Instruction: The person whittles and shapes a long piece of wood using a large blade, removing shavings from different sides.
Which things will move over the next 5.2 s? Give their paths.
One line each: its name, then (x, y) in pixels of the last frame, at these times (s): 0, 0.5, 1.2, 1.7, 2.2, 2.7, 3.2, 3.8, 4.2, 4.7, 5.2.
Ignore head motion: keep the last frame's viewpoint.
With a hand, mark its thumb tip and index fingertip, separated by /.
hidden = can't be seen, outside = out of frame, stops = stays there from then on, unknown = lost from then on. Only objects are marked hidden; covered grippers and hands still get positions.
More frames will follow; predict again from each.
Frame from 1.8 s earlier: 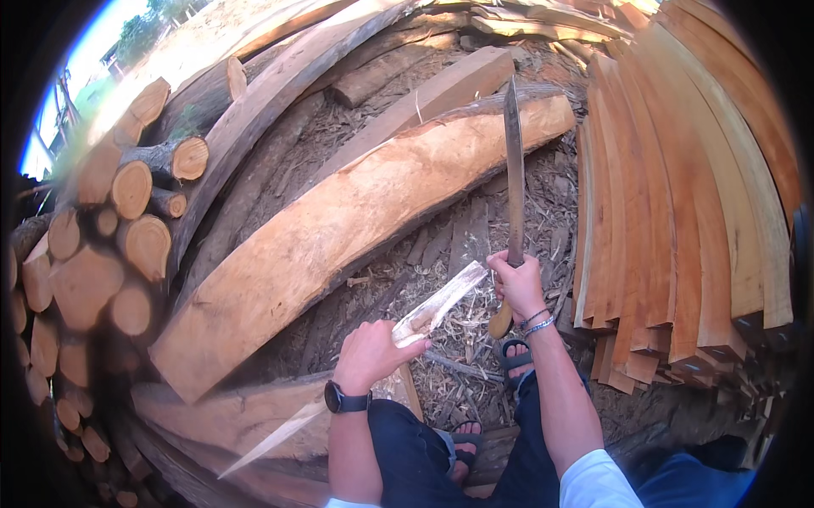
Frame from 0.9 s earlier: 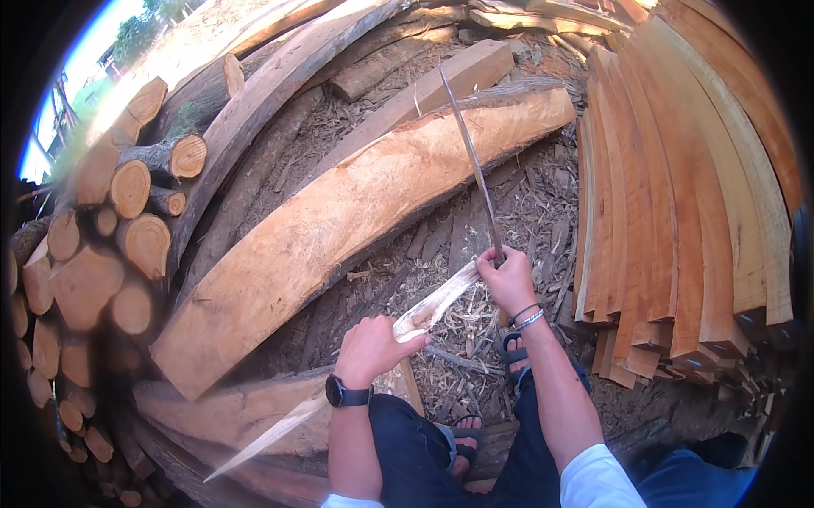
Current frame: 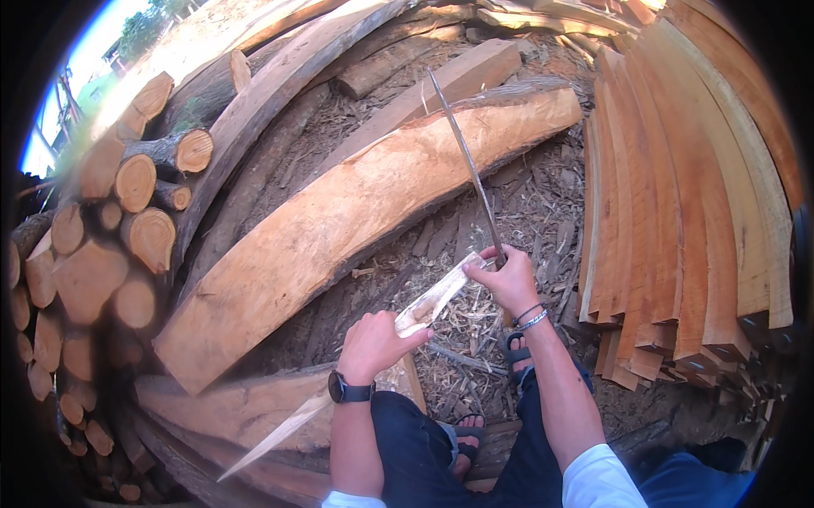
machete with wooden handle: (482, 198) (495, 202) (478, 198) (487, 204) (498, 206) (538, 158) (464, 168) (532, 170) (508, 177) (423, 220) (408, 232)
long pointed pale wooden stick: (394, 334) (395, 331) (441, 288) (401, 343) (406, 337) (415, 305) (375, 281) (377, 291) (371, 282) (350, 264) (362, 264)
left hand: (431, 336)/(391, 338) (431, 333)/(390, 332) (481, 325)/(460, 310) (530, 338)/(522, 308) (418, 352)/(400, 333) (428, 324)/(416, 308) (391, 278)/(373, 279) (397, 297)/(380, 279) (368, 291)/(370, 266) (347, 269)/(354, 248) (369, 265)/(349, 259)
right hand: (469, 267)/(486, 260) (472, 258)/(484, 264) (459, 264)/(474, 267) (462, 262)/(476, 266) (470, 257)/(482, 265) (511, 217)/(518, 229) (495, 235)/(515, 243) (506, 209)/(494, 231) (499, 224)/(492, 250) (449, 296)/(459, 294) (429, 302)/(436, 305)

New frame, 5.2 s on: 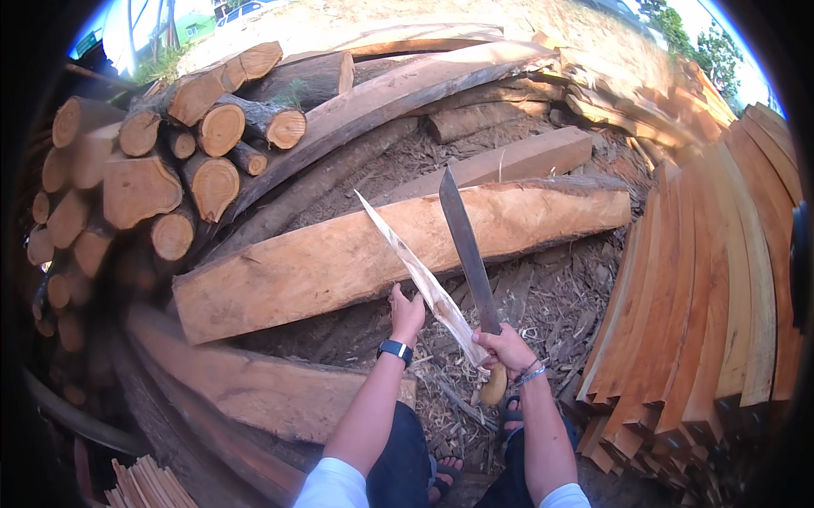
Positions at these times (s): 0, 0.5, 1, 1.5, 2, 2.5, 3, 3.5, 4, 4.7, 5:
machete with wooden handle: (476, 274) (505, 259) (569, 249) (602, 252) (590, 247) (580, 247) (573, 247) (568, 247) stops
long pointed pale wooden stick: (429, 287) (427, 269) (433, 195) (433, 215) (432, 197) (460, 197) (457, 204) (456, 203) (453, 199) stops
left hand: (426, 291)/(407, 280) (459, 297)/(463, 304) (450, 291)/(452, 290) (444, 277)/(457, 301) (396, 272)/(452, 304) (434, 279)/(469, 319) (436, 277)/(467, 318) (429, 276)/(465, 320) (481, 304)/(478, 315) (471, 296)/(463, 316) (472, 294)/(465, 317)
right hand: (473, 336)/(477, 340) (485, 310)/(494, 322) (542, 295)/(547, 307) (563, 292)/(565, 304) (556, 292)/(560, 306) (548, 294)/(550, 307) (544, 294)/(549, 307) (539, 296)/(545, 309) stops

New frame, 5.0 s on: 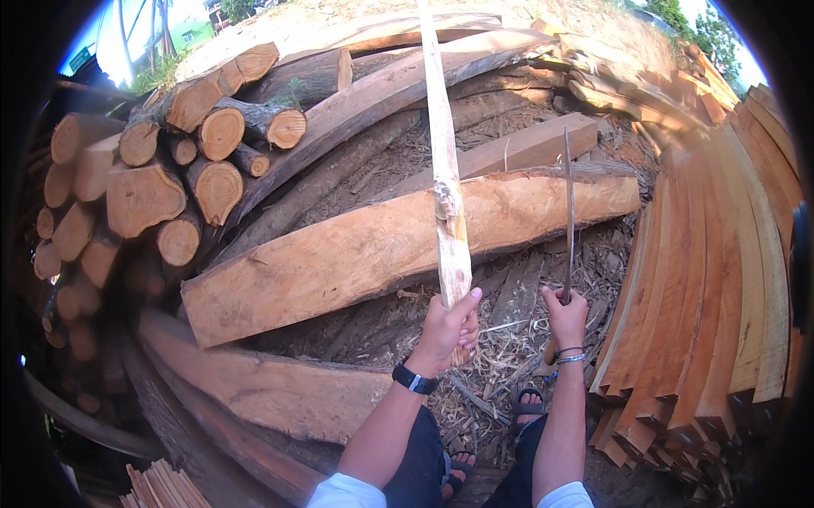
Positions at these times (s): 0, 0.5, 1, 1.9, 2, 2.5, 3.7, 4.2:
long pointed pale wooden stick: (448, 189) (453, 188) (456, 187) (459, 185) (460, 186) (442, 185) (432, 217) (434, 219)
left hand: (477, 288)/(470, 313) (459, 277)/(471, 312) (438, 274)/(471, 313) (448, 277)/(474, 309) (460, 280)/(475, 311) (469, 287)/(471, 310) (431, 274)/(473, 287) (430, 279)/(465, 307)

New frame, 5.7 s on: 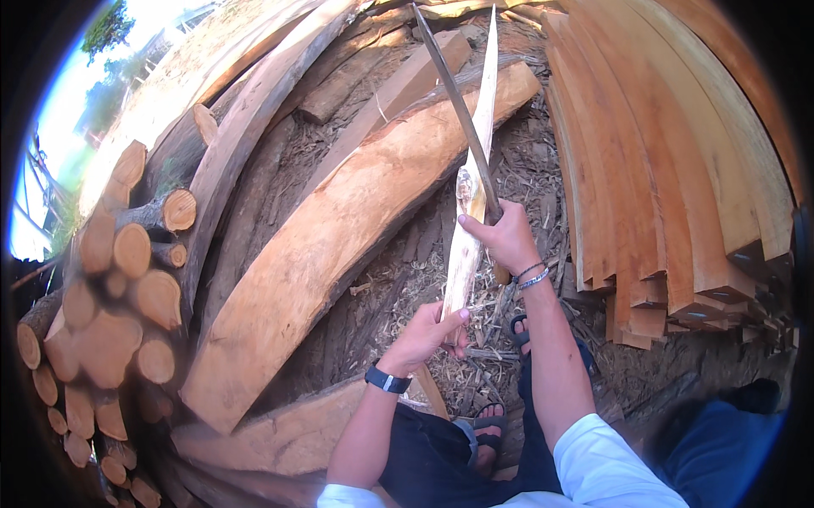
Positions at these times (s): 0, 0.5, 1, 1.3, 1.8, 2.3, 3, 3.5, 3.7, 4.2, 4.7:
machete with wooden handle: (474, 144) (512, 132) (517, 124) (517, 129) (531, 134) (543, 143) (522, 144) (527, 141) (527, 140) (504, 143) (505, 142)
long pointed pale wooden stick: (473, 184) (502, 167) (504, 156) (501, 158) (502, 158) (514, 162) (497, 163) (501, 165) (500, 166) (481, 166) (480, 167)
left hand: (466, 308)/(466, 322) (463, 330)/(463, 332) (447, 304)/(451, 309) (443, 303)/(443, 308) (444, 306)/(444, 310) (413, 307)/(411, 296) (429, 297)/(427, 291) (407, 287)/(404, 286) (392, 283)/(388, 293) (430, 297)/(431, 286) (434, 299)/(431, 294)
right hand: (463, 218)/(472, 212) (489, 200)/(499, 195) (486, 190)/(496, 188) (482, 189)/(491, 188) (485, 184)/(491, 190) (496, 181)/(500, 190) (478, 192)/(483, 199) (482, 191)/(488, 201) (484, 191)/(488, 201) (467, 202)/(473, 201) (466, 204)/(472, 204)

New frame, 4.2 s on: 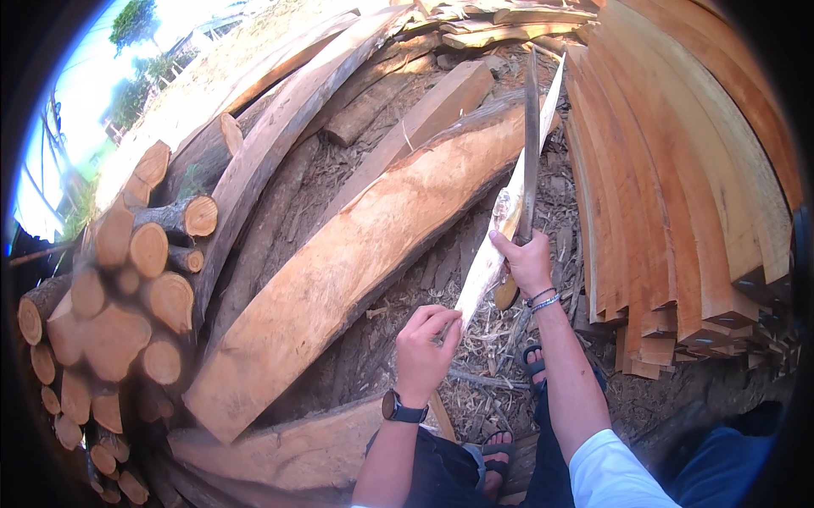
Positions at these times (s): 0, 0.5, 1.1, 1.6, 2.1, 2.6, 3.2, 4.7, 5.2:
machete with wooden handle: (530, 178) (531, 177) (542, 177) (530, 178) (499, 184) (496, 178) (510, 172) (495, 179) (509, 179)
long pointed pale wooden stick: (509, 199) (508, 200) (519, 202) (508, 206) (478, 214) (475, 216) (488, 207) (447, 213) (406, 217)
left hand: (456, 322)/(457, 312) (459, 324)/(457, 319) (425, 319)/(422, 317) (433, 322)/(430, 314) (451, 323)/(448, 313) (450, 324)/(447, 322) (448, 341)/(444, 343) (486, 323)/(479, 335) (472, 320)/(470, 331)
right hand: (493, 233)/(498, 233) (493, 236)/(497, 236) (502, 229)/(507, 234) (495, 235)/(498, 237) (467, 256)/(474, 248) (466, 262)/(474, 251) (479, 257)/(485, 245) (485, 241)/(479, 261) (496, 233)/(484, 255)

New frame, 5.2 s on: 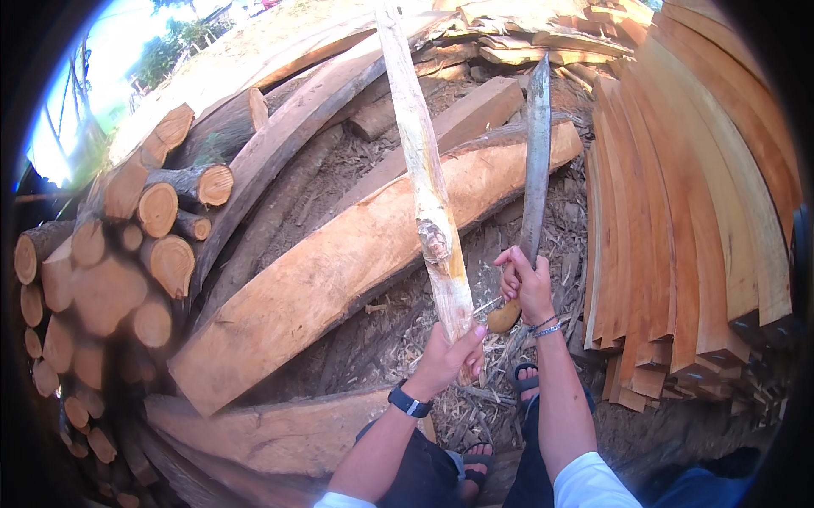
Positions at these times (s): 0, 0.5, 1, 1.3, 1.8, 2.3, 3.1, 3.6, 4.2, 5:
machete with wooden handle: (535, 197) (529, 201) (525, 198) (519, 198) (486, 201) (468, 205) (518, 200) (541, 198) (541, 198) (532, 199)
long pointed pale wooden stick: (434, 216) (414, 207) (381, 219) (383, 221) (408, 221) (424, 220) (477, 222) (493, 233) stops
left hand: (483, 325)/(478, 336) (443, 315)/(454, 335) (434, 321)/(431, 343) (429, 324)/(425, 343) (439, 329)/(439, 345) (450, 331)/(450, 345) (481, 345)/(478, 345) (494, 350)/(488, 349) (492, 347)/(489, 350) (494, 337)/(492, 342)
right hand: (515, 246)/(500, 265) (509, 248)/(499, 266) (496, 259)/(498, 267) (488, 264)/(493, 270) (456, 309)/(462, 291) (451, 310)/(456, 296) (479, 279)/(482, 273) (498, 266)/(500, 265) (498, 266)/(500, 265) (491, 276)/(494, 262)

